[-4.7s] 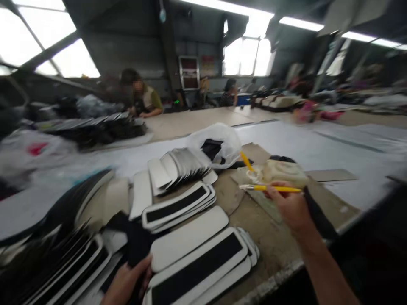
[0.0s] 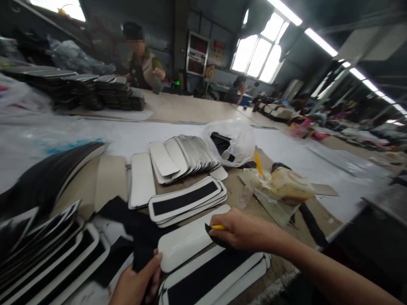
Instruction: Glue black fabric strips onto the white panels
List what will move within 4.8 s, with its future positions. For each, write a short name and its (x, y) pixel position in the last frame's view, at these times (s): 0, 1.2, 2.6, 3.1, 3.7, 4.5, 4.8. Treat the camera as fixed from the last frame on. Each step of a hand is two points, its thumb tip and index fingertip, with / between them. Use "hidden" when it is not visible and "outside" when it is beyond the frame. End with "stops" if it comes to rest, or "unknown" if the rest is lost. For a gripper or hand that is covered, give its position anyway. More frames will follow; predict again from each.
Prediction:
yellow-handled glue brush: (220, 227) (179, 241) (215, 218) (247, 209) (244, 209) (245, 209) (260, 204)
white panel: (191, 239) (204, 233) (200, 237) (201, 238) (199, 241) (199, 242) (202, 236)
black fabric strip: (218, 236) (180, 252) (192, 246) (201, 238) (199, 241) (199, 242) (202, 236)
bunch of black fabric strips: (145, 250) (147, 284) (149, 266) (152, 264) (153, 257) (153, 253) (152, 251)
right hand: (214, 233)/(220, 237) (170, 248)/(179, 248) (195, 238)/(201, 234) (224, 216)/(229, 216) (222, 215)/(226, 214) (223, 217)/(226, 214) (234, 203)/(238, 204)

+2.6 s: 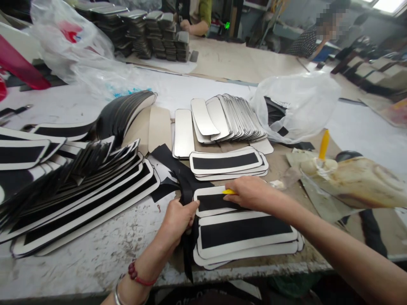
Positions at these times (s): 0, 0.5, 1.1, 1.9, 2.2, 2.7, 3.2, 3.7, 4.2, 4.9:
yellow-handled glue brush: (251, 188) (289, 191) (284, 189) (285, 190) (308, 191) (307, 192) (334, 274) (320, 232) (284, 168) (268, 155)
white panel: (229, 198) (228, 198) (225, 201) (225, 201) (231, 198) (234, 192) (243, 228) (237, 237) (239, 228) (239, 228)
black fabric strip: (219, 202) (228, 198) (225, 201) (225, 201) (231, 198) (234, 192) (243, 228) (237, 237) (239, 228) (239, 228)
bunch of black fabric strips: (187, 203) (189, 203) (190, 199) (190, 196) (190, 194) (177, 210) (164, 239) (176, 225) (174, 197) (174, 153)
left hand: (200, 200)/(194, 215) (204, 200)/(195, 219) (204, 197)/(195, 217) (205, 198)/(195, 217) (205, 198)/(195, 218) (195, 199)/(182, 220) (187, 240)/(165, 266) (198, 236)/(180, 269) (193, 207)/(174, 229) (198, 157)/(191, 170)
right hand: (227, 197)/(232, 196) (258, 188)/(263, 190) (255, 187)/(259, 187) (255, 189)/(259, 188) (273, 181)/(277, 183) (277, 181)/(291, 192) (312, 229)/(318, 243) (300, 221)/(308, 240) (273, 166)/(278, 174) (257, 154)/(263, 164)

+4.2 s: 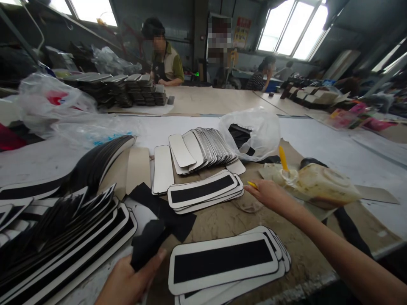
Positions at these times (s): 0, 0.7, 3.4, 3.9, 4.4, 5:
yellow-handled glue brush: (254, 186) (242, 175) outside outside (325, 284) (251, 189)
bunch of black fabric strips: (149, 242) (149, 193) outside outside (159, 282) (159, 211)
stack of black-striped white panels: (230, 273) (230, 273) (249, 302) (248, 296) (248, 282) (208, 205)
stack of black-striped white panels: (205, 191) (203, 189) (213, 216) stops
left hand: (169, 248)/(150, 282) (175, 192)/(169, 207) outside outside unknown
right hand: (245, 186)/(252, 192) (232, 177)/(240, 184) (312, 303)/(307, 277) (310, 300)/(302, 269) (300, 287)/(291, 262) (242, 196)/(242, 189)

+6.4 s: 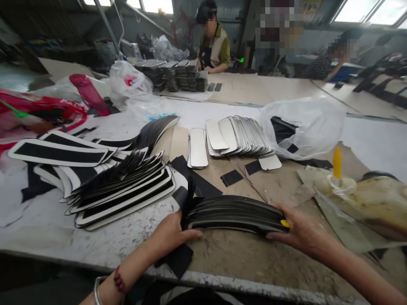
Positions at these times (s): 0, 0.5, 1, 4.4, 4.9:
yellow-handled glue brush: (286, 224) (286, 224) (293, 228) hidden (225, 225)
bunch of black fabric strips: (184, 212) (234, 203) (244, 202) hidden hidden
stack of black-striped white panels: (235, 215) (244, 220) (242, 220) outside hidden
stack of black-striped white panels: (235, 208) (251, 216) (255, 218) hidden hidden
left hand: (199, 230)/(192, 214) (237, 235)/(222, 200) (234, 219)/(223, 200) unknown
right hand: (273, 233)/(268, 210) (276, 240)/(269, 209) (277, 242)/(277, 205) unknown

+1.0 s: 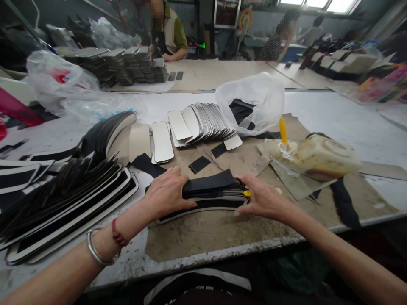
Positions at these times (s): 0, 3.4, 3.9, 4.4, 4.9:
yellow-handled glue brush: (248, 194) hidden (184, 210) (197, 184) (150, 173)
bunch of black fabric strips: (205, 184) hidden hidden hidden (122, 183)

